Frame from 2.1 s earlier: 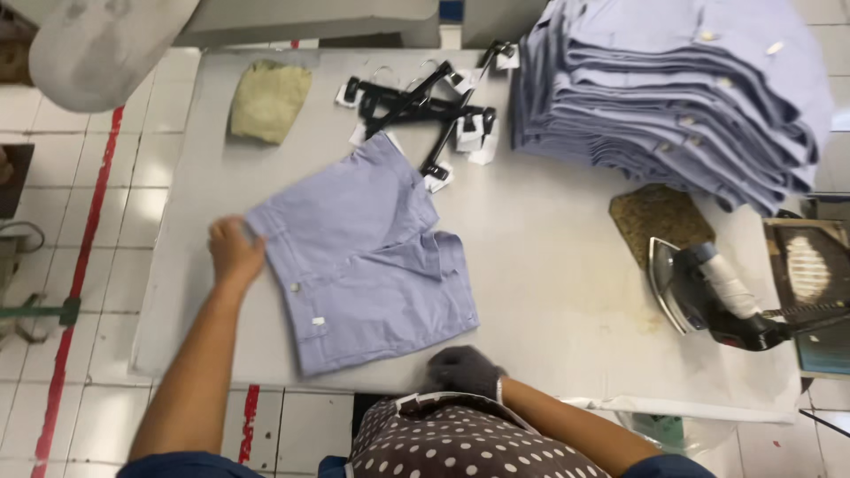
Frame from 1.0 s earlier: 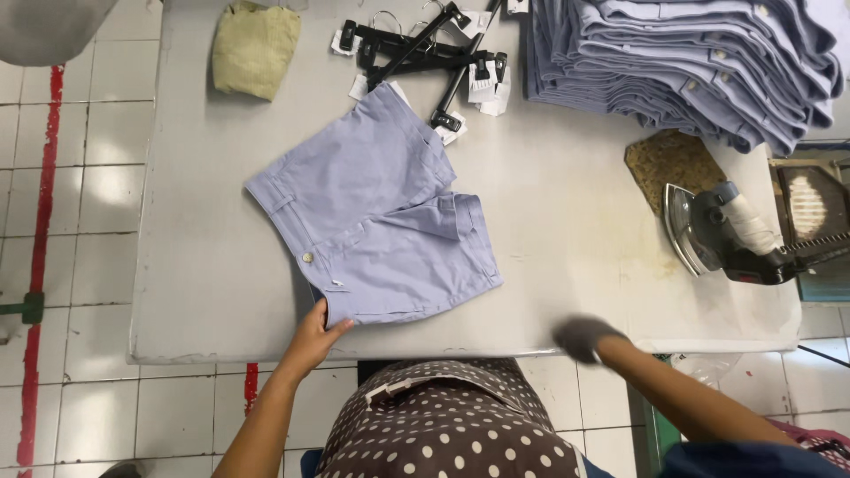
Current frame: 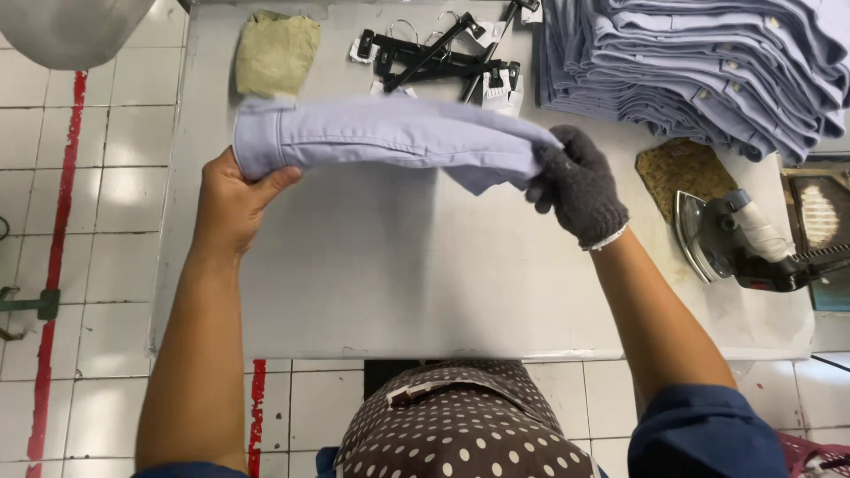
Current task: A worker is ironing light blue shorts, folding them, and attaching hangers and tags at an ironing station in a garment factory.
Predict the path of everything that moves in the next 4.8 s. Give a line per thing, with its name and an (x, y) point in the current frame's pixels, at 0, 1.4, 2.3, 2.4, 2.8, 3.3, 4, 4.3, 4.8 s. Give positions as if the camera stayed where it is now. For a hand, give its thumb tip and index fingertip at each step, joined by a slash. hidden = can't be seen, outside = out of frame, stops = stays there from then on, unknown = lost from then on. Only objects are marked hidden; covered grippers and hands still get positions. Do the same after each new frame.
light blue shorts: (392, 137) (446, 236) (440, 213) (437, 213) (440, 218) (450, 217) (453, 223) (441, 224) (441, 224)
black steam iron: (734, 242) (734, 242) (734, 242) (734, 242) (734, 242) (734, 242) (735, 244) (719, 237) (532, 243)
left hand: (305, 172)/(287, 158) (492, 224)/(499, 212) (492, 218)/(482, 196) (469, 184)/(455, 184) (500, 189)/(496, 185) (530, 205)/(524, 204) (550, 280)/(536, 246) (506, 265)/(491, 236) (524, 203)/(527, 209)
right hand: (537, 152)/(541, 146) (536, 313)/(542, 308) (511, 197)/(517, 205) (518, 205)/(525, 212) (532, 234)/(548, 226) (531, 314)/(541, 295) (700, 237)/(735, 224) (703, 215)/(703, 219) (501, 250)/(511, 243)

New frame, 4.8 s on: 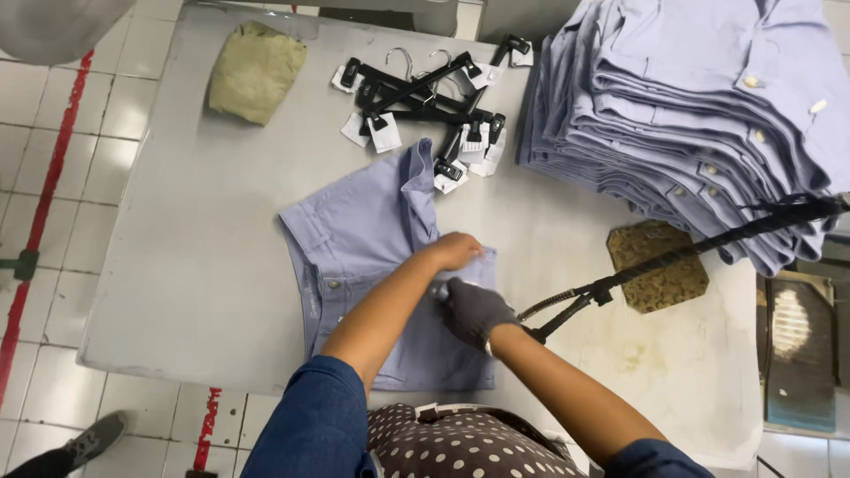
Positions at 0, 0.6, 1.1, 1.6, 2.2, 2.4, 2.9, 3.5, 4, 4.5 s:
black steam iron: (475, 313) (475, 271) (604, 343) (480, 296) (529, 364) (532, 361) (478, 364) (569, 358) (418, 326) (606, 338)
left hand: (489, 257)/(493, 263) (430, 237)/(425, 236) (446, 277)/(441, 245) (503, 415)/(497, 369) (389, 360)/(392, 354) (340, 334)/(316, 341) (334, 339)/(315, 345) (329, 300)/(321, 303) (325, 306)/(319, 311) (331, 319)/(324, 328)
right hand: (441, 318)/(455, 308) (443, 271)/(459, 262) (579, 329)/(593, 319) (448, 308)/(461, 290) (505, 407)/(502, 388) (510, 400)/(508, 380) (452, 409)/(455, 392) (547, 374)/(557, 351) (384, 347)/(396, 328) (570, 295)/(581, 265)

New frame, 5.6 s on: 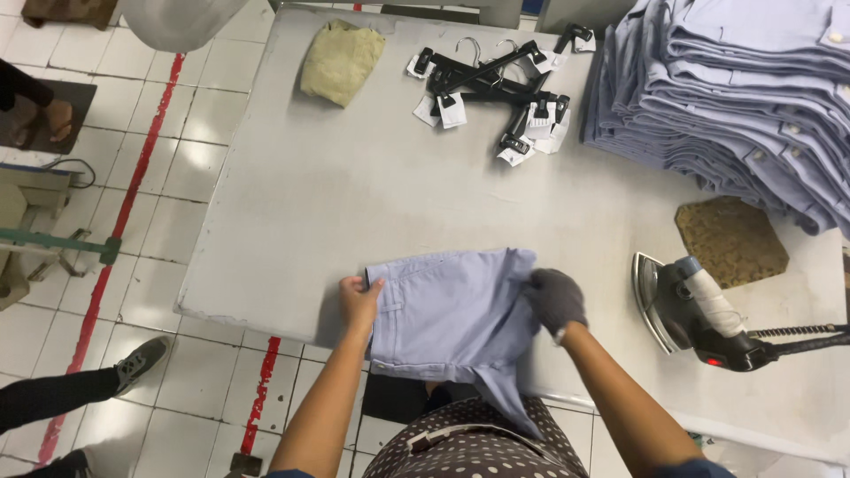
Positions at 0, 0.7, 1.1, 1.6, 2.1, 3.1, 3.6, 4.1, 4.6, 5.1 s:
light blue shorts: (449, 325) (465, 365) (459, 403) (445, 318) (460, 304) (457, 309) stops
left hand: (384, 286)/(362, 286) (383, 371)/(390, 364) (343, 426)/(339, 409) (407, 224)/(389, 227) (531, 258)/(532, 236) (453, 389)/(496, 362) (491, 374)/(490, 354) (494, 380)/(488, 369) (511, 306)/(516, 278) (546, 283)/(541, 250)
right hand: (521, 295)/(528, 292) (590, 370)/(607, 392) (582, 448)/(575, 443) (532, 236)/(538, 248) (517, 342)/(512, 325) (547, 345)/(550, 346) (545, 344)/(551, 347) (536, 356)/(546, 343) (532, 334)/(546, 305) (645, 285)/(662, 276)

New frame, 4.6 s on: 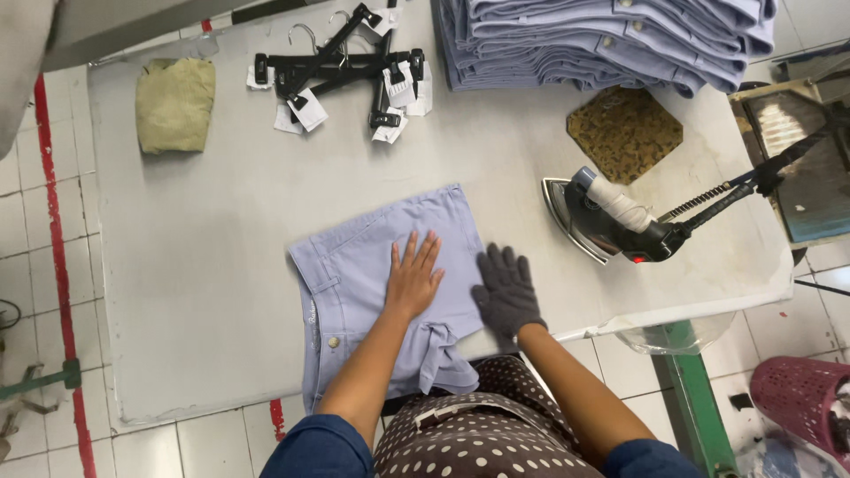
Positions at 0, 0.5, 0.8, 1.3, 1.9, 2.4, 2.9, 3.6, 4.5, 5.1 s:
black steam iron: (608, 219) (598, 216) (499, 212) (550, 200) (567, 201) (553, 200) (444, 200) (415, 207) (570, 200) (427, 228)
left hand: (445, 276)/(440, 247) (471, 240)/(454, 210) (382, 238)/(377, 218) (421, 213)/(419, 195) (437, 235)/(433, 207) (459, 221)/(453, 192) (314, 237)/(299, 229) (312, 252)/(313, 264) (467, 215)/(465, 190) (329, 305)/(324, 324)
right hand: (473, 296)/(477, 262) (554, 207)/(569, 190) (473, 224)/(477, 204) (521, 179)/(527, 153) (437, 225)/(436, 197) (503, 200)/(527, 184) (410, 214)/(427, 201) (380, 224)/(398, 215) (532, 196)/(553, 185) (400, 251)/(415, 237)

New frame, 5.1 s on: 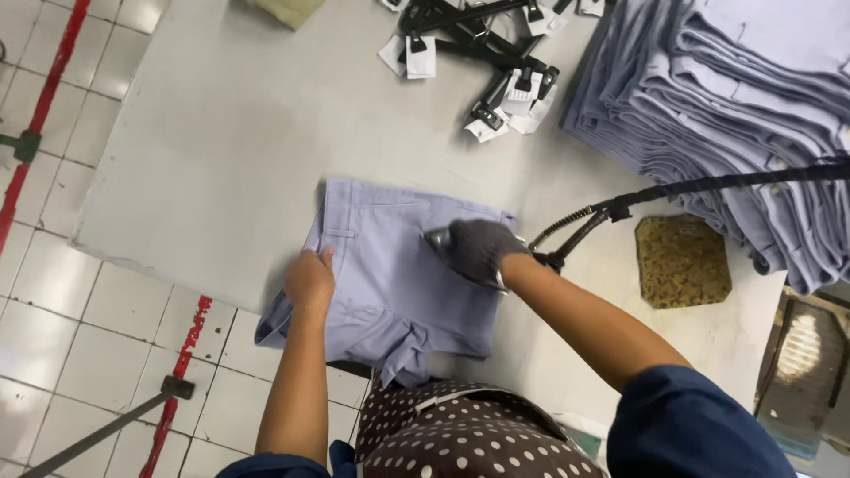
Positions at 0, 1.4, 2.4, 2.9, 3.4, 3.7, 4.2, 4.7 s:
light blue shorts: (388, 285) (390, 294) (391, 291) (392, 288) (400, 357) (251, 470) outside outside
black steam iron: (478, 254) (455, 278) (554, 260) (602, 307) (634, 343) stops
left hand: (334, 255)/(318, 268) (347, 210)/(341, 223) (493, 237)/(506, 215) (301, 325)/(282, 335) (399, 456)/(395, 453) outside outside outside
right hand: (442, 260)/(459, 252) (418, 285)/(437, 276) (533, 253)/(552, 245) (593, 282)/(598, 290) outside/(368, 440) (415, 389)/(350, 405) outside outside

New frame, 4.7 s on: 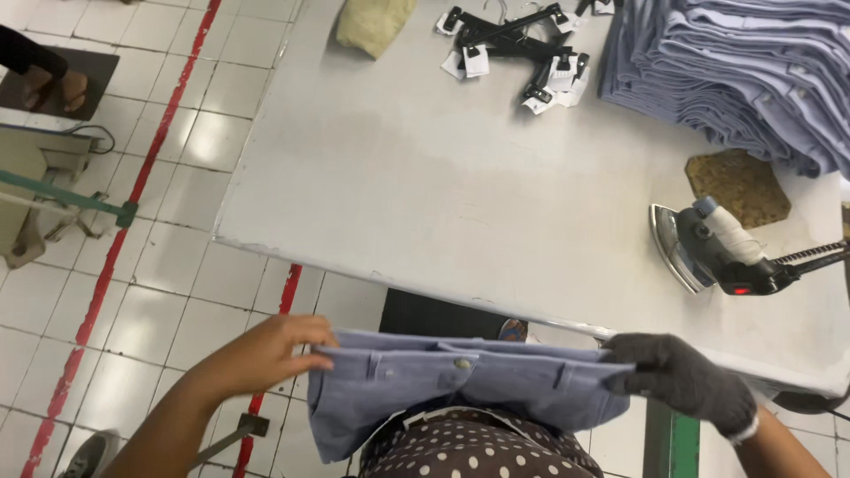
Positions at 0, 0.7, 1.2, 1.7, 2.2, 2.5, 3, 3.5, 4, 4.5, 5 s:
light blue shorts: (458, 385) (510, 293) (487, 275) (487, 275) (487, 275) (496, 275) (498, 286) stops
black clip hanger with tags: (510, 24) (510, 24) (510, 24) (512, 23) (529, 30) (521, 135) (532, 203) (512, 207) (500, 223) (498, 221) (494, 226)
left hand: (331, 372)/(336, 375) (465, 225)/(464, 214) (384, 250)/(388, 249) unknown
right hand: (608, 398)/(597, 383) (572, 272)/(572, 261) (552, 77)/(553, 66) (467, 57)/(466, 40) (462, 50)/(461, 42) (466, 136)/(457, 139) (472, 194)/(466, 194) (456, 200)/(452, 200) (449, 224)/(440, 223) (565, 244)/(573, 235) (566, 291)/(579, 281)

